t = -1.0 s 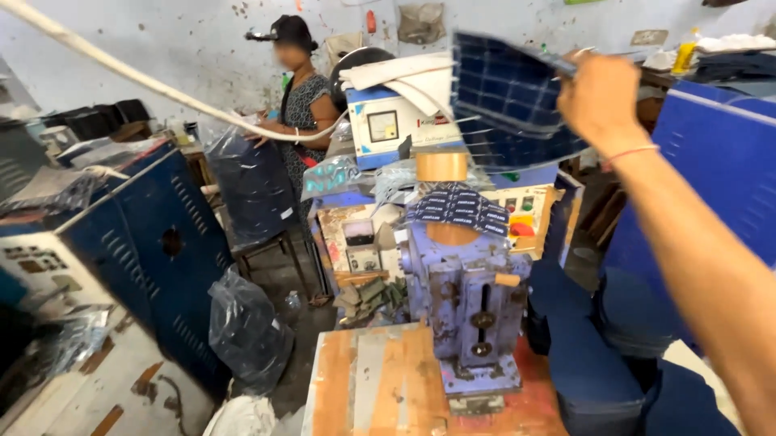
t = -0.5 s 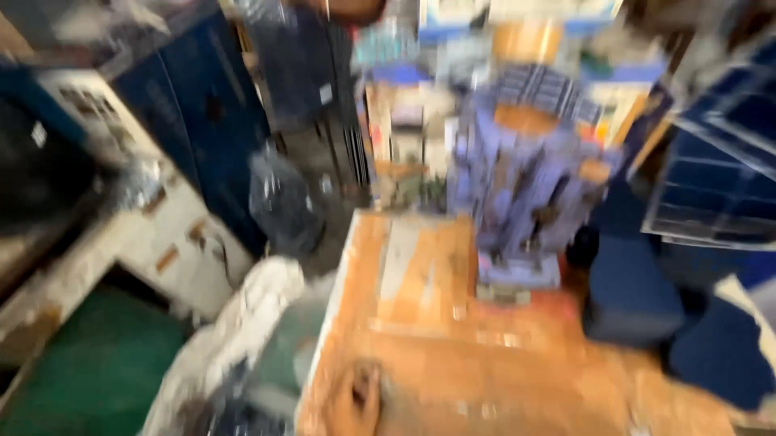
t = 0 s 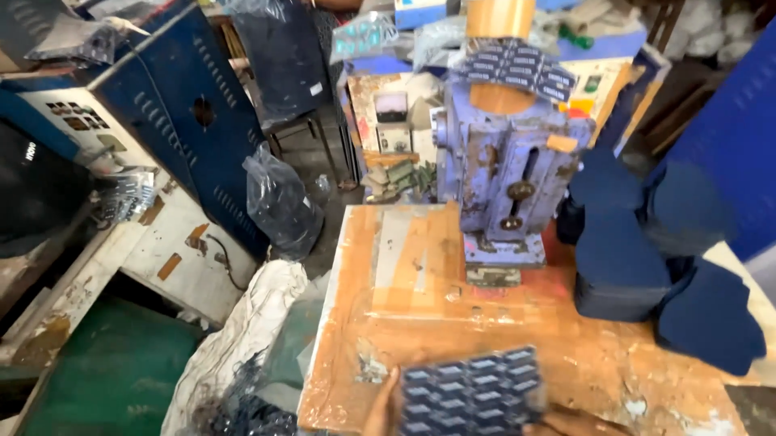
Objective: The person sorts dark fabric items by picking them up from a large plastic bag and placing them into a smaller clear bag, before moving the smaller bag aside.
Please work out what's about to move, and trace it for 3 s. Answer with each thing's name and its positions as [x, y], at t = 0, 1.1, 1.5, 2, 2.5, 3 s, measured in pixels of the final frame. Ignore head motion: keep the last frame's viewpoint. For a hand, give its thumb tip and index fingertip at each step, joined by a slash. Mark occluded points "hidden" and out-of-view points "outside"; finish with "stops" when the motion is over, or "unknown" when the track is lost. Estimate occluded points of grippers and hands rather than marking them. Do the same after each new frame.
stack of navy label sheets: [470, 395] [497, 404] [472, 401] [477, 331] [531, 361] [492, 363]
left hand: [394, 367]/[426, 356] [421, 433]/[416, 406] outside/[438, 434] [428, 352]/[430, 342] [434, 351]/[430, 340] [443, 362]/[438, 343]

